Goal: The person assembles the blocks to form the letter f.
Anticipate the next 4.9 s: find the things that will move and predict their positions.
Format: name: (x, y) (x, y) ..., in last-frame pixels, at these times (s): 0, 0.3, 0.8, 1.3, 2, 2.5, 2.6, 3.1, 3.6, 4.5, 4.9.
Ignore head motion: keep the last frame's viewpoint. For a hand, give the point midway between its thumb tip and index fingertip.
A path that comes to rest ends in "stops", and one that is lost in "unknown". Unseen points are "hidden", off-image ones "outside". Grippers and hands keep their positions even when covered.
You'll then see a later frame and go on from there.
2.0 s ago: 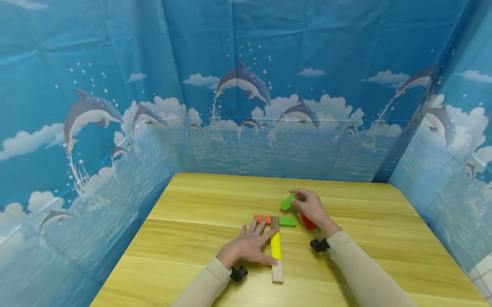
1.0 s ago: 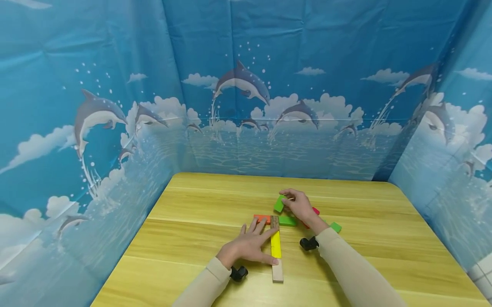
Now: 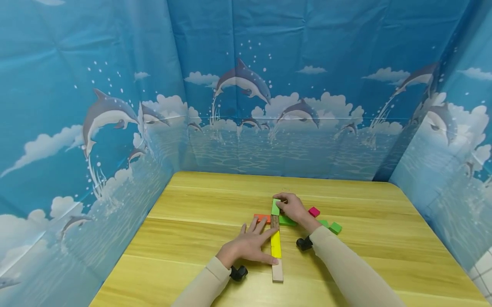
right hand: (282, 200) (281, 202) (280, 203) (280, 205) (286, 196) (298, 197) (301, 198) (310, 208) (312, 217) stops

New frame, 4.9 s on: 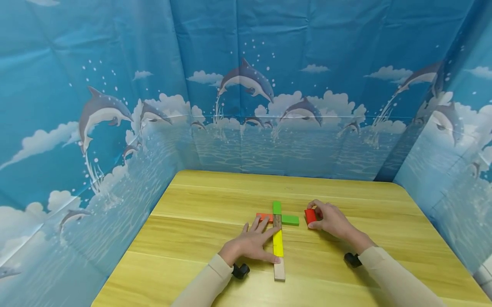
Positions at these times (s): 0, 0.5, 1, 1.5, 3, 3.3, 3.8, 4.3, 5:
long red block: (311, 217) (310, 219) (309, 217) (303, 210) (291, 199) (289, 197) (286, 196) (284, 196) (282, 196)
right hand: (315, 218) (316, 216) (313, 211) (308, 206) (299, 195) (298, 194) (296, 194) (293, 194) (291, 195)

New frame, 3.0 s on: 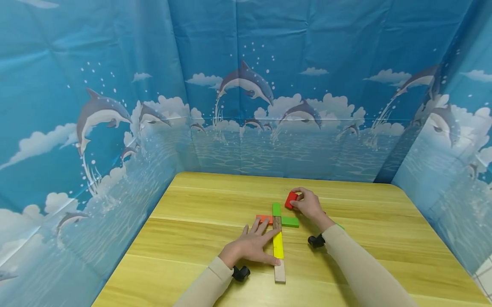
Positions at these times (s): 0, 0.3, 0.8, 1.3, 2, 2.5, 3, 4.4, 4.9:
right hand: (299, 196) (298, 196) (295, 195) (293, 195) (291, 196) (291, 196) (291, 197) (309, 197) (320, 204)

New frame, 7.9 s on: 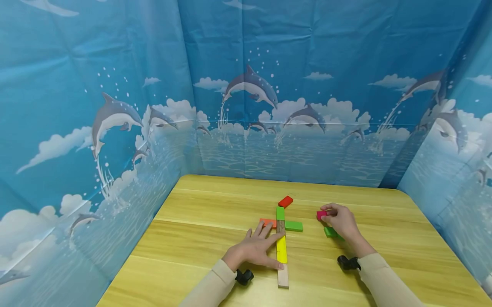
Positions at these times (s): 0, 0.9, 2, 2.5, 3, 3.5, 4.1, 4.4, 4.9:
small magenta block: (321, 215) (313, 207) (302, 203) (301, 202) (299, 199) stops
right hand: (329, 213) (320, 206) (310, 202) (308, 201) (307, 198) stops

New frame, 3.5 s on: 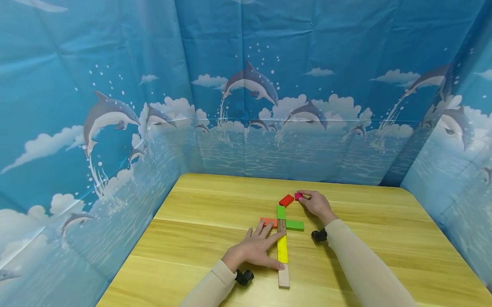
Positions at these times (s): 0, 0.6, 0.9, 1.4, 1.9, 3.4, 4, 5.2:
right hand: (306, 195) (306, 195) (306, 195) (305, 195) (308, 192) (333, 218) (336, 231) (334, 239)

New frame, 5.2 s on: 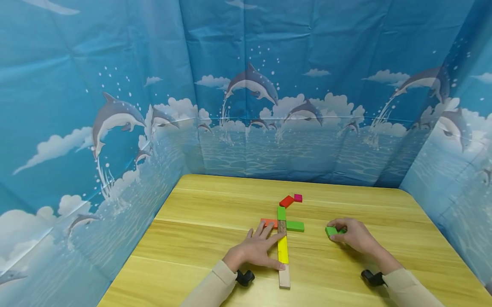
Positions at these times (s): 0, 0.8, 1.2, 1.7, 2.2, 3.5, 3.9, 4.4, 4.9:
small green block: (331, 232) (333, 230) (331, 227) (330, 220) (326, 214) (314, 201) (312, 199) (308, 196) (307, 195)
right hand: (335, 232) (335, 229) (334, 226) (333, 218) (329, 212) (319, 200) (316, 198) (313, 195) (313, 195)

